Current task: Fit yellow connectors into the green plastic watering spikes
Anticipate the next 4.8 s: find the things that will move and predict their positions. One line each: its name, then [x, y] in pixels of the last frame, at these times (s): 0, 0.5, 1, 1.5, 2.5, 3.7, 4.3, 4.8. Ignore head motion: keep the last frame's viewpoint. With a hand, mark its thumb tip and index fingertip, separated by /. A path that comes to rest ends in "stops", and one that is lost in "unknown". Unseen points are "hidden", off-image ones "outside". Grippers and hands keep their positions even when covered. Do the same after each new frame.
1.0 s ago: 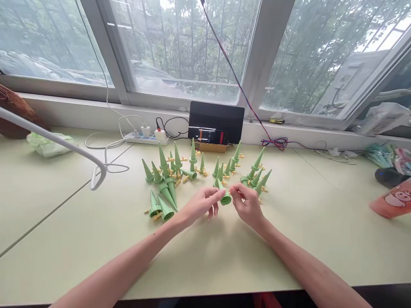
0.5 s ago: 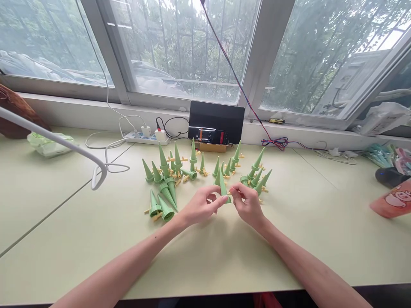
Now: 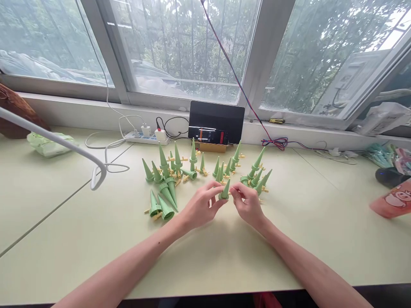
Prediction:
left hand: [226, 200]/[232, 196] [225, 195]/[226, 187] [226, 185]/[225, 210] [229, 197]/[221, 200] [222, 187]/[217, 191] [226, 188]/[225, 205] [227, 191]/[223, 202] [227, 198]/[226, 199]

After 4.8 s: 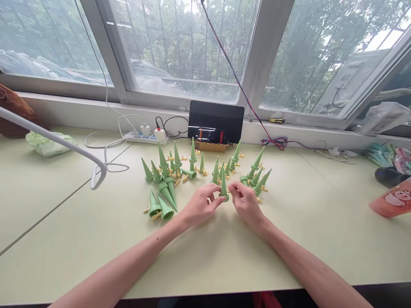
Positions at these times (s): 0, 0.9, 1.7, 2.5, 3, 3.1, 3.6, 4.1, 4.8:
left hand: [227, 197]/[225, 198] [221, 183]/[220, 211] [228, 199]/[223, 198] [222, 195]/[230, 188] [220, 186]/[215, 195] [219, 183]/[214, 205] [223, 185]/[224, 210] [228, 197]/[224, 202] [225, 191]/[225, 188]

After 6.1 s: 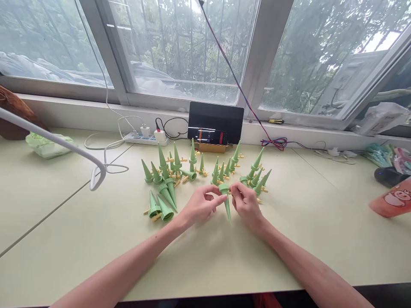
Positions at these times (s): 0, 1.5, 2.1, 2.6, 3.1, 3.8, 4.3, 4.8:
left hand: [228, 197]/[222, 199] [226, 188]/[223, 208] [226, 201]/[220, 206] [224, 200]/[223, 186] [226, 188]/[223, 209] [226, 199]/[225, 196] [223, 196]/[223, 191] [225, 187]/[223, 209]

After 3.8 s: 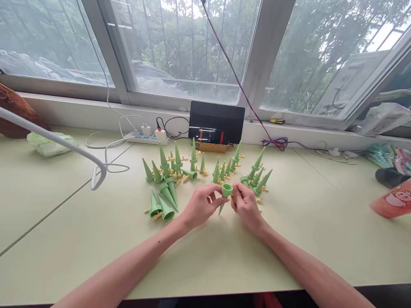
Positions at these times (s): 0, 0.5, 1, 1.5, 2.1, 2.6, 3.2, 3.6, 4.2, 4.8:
left hand: [227, 199]/[226, 196] [223, 196]/[224, 191] [226, 187]/[224, 209] [228, 202]/[218, 208] [225, 196]/[218, 209] [228, 193]/[223, 210] [227, 195]/[219, 209] [227, 196]/[217, 209] [224, 191]/[224, 195] [221, 191]/[221, 197]
right hand: [233, 186]/[237, 199] [234, 185]/[236, 196] [231, 191]/[233, 201] [231, 190]/[234, 201] [229, 189]/[233, 201] [229, 191]/[232, 203] [228, 191]/[233, 203] [228, 190]/[234, 203] [223, 193]/[224, 198] [223, 193]/[223, 195]

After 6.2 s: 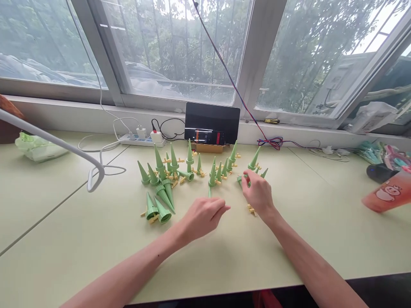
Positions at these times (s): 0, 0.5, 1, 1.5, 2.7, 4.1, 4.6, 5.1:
small yellow connector: [249, 206] [249, 206] [249, 206] hidden [232, 198] [220, 193] [220, 191] [222, 186]
left hand: [228, 206]/[215, 219] [231, 222]/[236, 226] [238, 228]/[239, 223] [240, 231]/[236, 227] [239, 232]/[229, 235] [220, 187]/[219, 197] [221, 188]/[218, 198] [214, 189]/[217, 186]
right hand: [245, 178]/[242, 177] [243, 181]/[240, 180] [238, 191]/[247, 198] [236, 200]/[251, 205] [235, 200]/[232, 202] [221, 198]/[221, 191] [223, 193]/[221, 193] [228, 188]/[225, 190]

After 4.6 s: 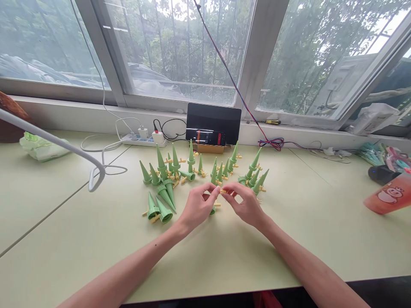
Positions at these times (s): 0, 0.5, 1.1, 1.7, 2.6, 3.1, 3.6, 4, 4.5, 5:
green watering spike with yellow connector: [212, 208] [212, 208] [211, 200] [213, 198] [213, 185] [213, 186] [215, 187] stops
small yellow connector: [222, 191] [224, 186] [227, 181] [226, 183] [227, 181] [227, 183] [224, 186] [223, 188] stops
left hand: [222, 188]/[219, 198] [215, 189]/[218, 187] [216, 195]/[213, 198] [220, 200]/[217, 207] [218, 192]/[219, 178] [217, 192]/[220, 180] [218, 193]/[223, 182] [218, 194]/[224, 184] stops
right hand: [224, 194]/[222, 194] [229, 188]/[226, 190] [230, 185]/[230, 184] [229, 186]/[228, 186] [231, 186]/[229, 185] [230, 186]/[228, 185] [226, 189]/[225, 188] [225, 190]/[224, 189] [225, 190]/[224, 189] [226, 189]/[224, 194]

